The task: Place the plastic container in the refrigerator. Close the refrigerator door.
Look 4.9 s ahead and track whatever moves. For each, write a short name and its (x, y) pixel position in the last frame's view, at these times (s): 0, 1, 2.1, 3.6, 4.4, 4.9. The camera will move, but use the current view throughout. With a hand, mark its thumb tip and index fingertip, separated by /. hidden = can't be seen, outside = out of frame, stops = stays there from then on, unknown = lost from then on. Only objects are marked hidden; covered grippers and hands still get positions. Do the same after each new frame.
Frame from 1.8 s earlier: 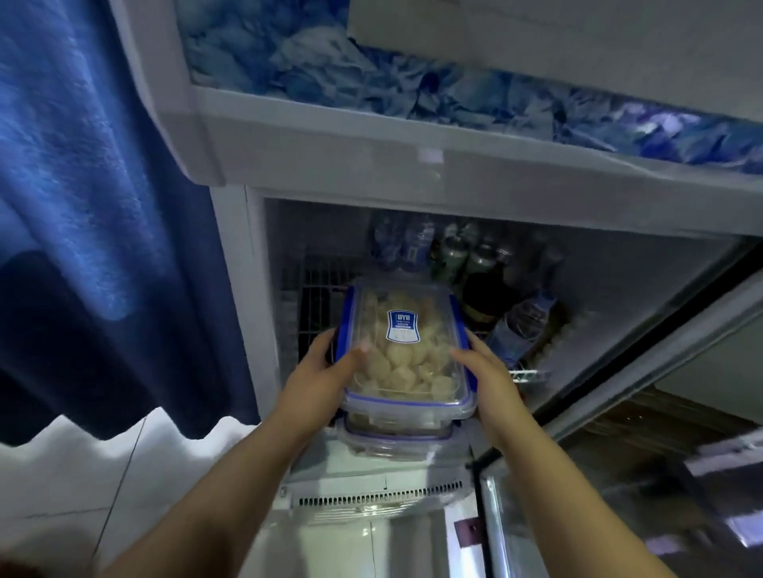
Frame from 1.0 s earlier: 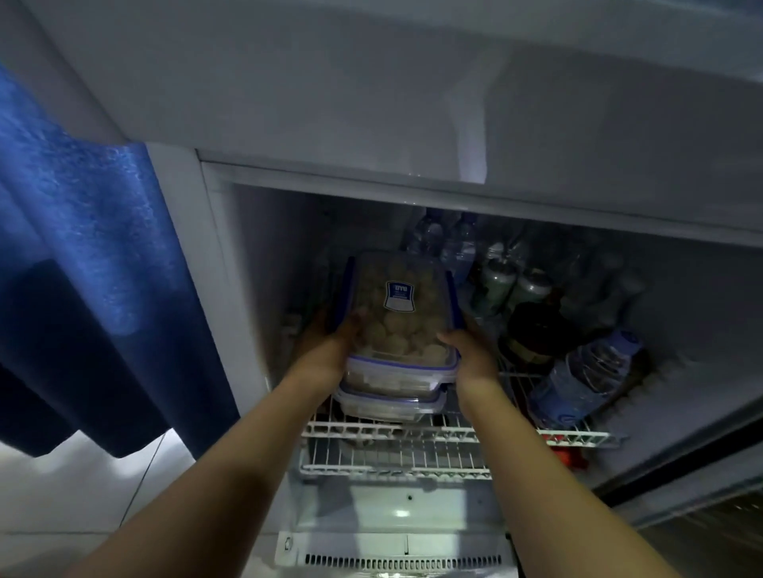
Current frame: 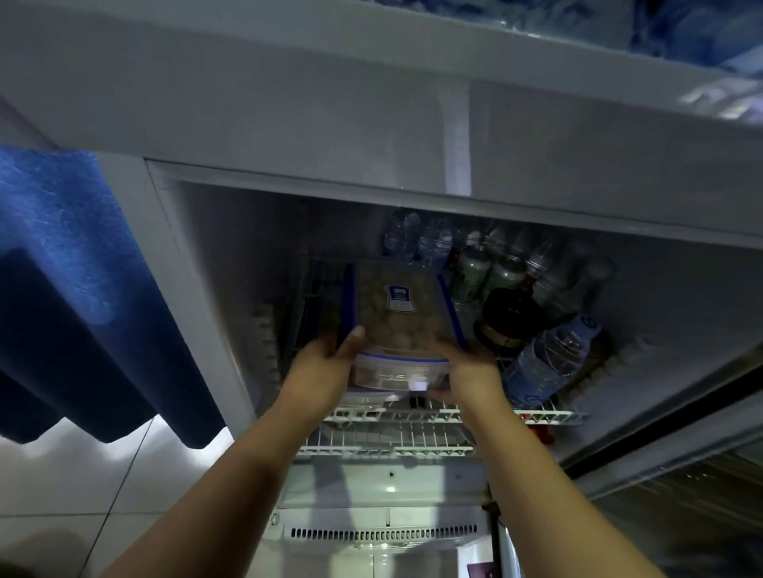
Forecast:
clear blue-trimmed container of round food: (399, 322) (444, 347) (445, 352) (445, 352) hidden hidden
clear blue-trimmed container of brown food: (355, 387) (347, 340) (346, 348) (346, 348) hidden hidden
glass refrigerator door: (680, 507) (680, 507) (680, 507) hidden hidden outside
left hand: (361, 322)/(366, 337) (378, 384)/(372, 374) (347, 524)/(335, 512) unknown
right hand: (426, 338)/(431, 345) (450, 438)/(464, 412) outside unknown

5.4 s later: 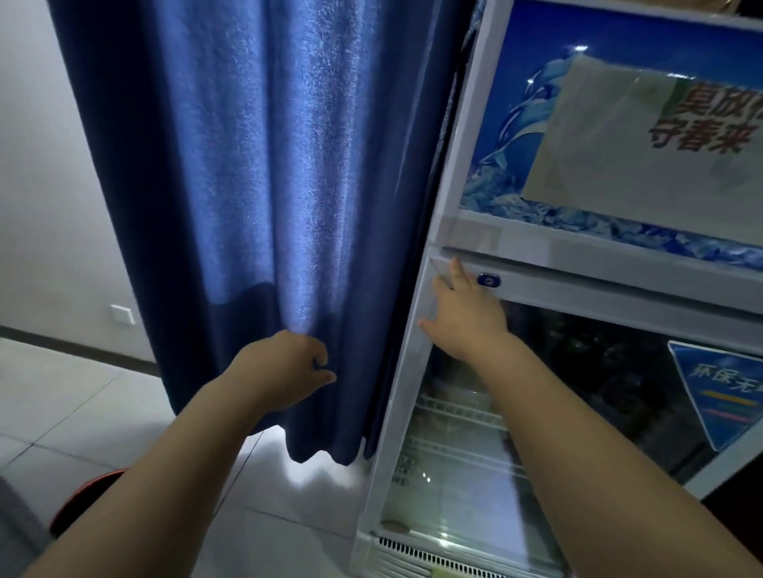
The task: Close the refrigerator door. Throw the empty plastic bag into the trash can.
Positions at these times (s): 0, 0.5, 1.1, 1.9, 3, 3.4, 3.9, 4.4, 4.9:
glass refrigerator door: (566, 423) (472, 439) stops
left hand: (336, 372)/(318, 375) (84, 498)/(79, 474) unknown
right hand: (420, 317)/(438, 278) (220, 435)/(249, 406) outside unknown

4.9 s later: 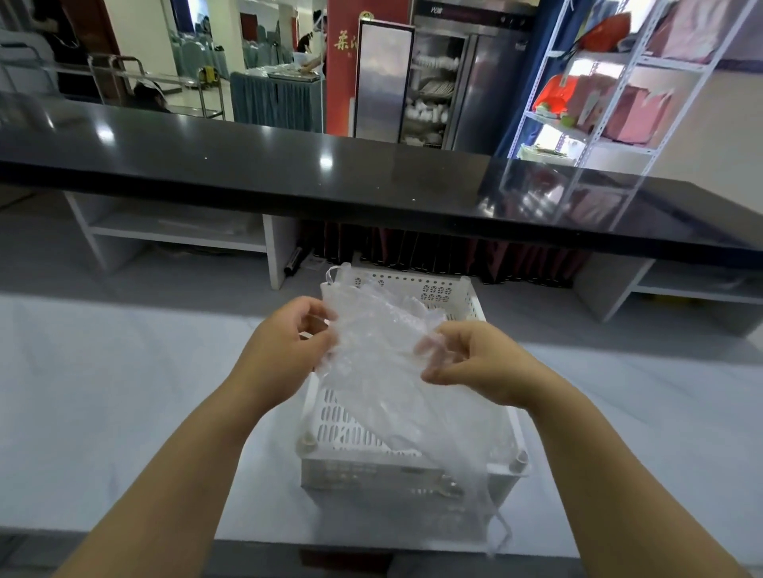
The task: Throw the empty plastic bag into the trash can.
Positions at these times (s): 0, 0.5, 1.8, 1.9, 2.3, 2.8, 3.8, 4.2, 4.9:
translucent plastic bag: (393, 375) (421, 333) (444, 340) (446, 333) (481, 357) (709, 464) outside outside outside
left hand: (334, 329)/(337, 317) (391, 358)/(431, 358) (405, 335)/(416, 340) (410, 327)/(429, 325) (468, 327)/(477, 307) (686, 437)/(723, 438) outside outside outside
right hand: (418, 375)/(424, 364) (465, 346)/(442, 325) (478, 299)/(481, 281) (464, 317)/(470, 277) (496, 344)/(520, 358) (730, 454)/(727, 387) outside outside outside

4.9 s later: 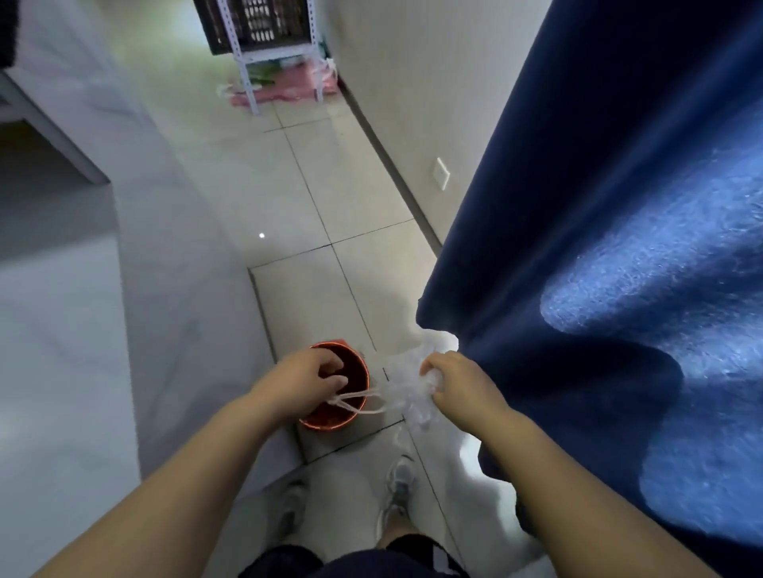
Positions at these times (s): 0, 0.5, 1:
translucent plastic bag: (408, 384) (375, 389) (335, 375)
left hand: (345, 378)/(343, 367) (329, 410)/(329, 412) (319, 410)/(319, 413)
right hand: (439, 383)/(420, 370) (395, 388)/(383, 376) (350, 376)/(348, 363)

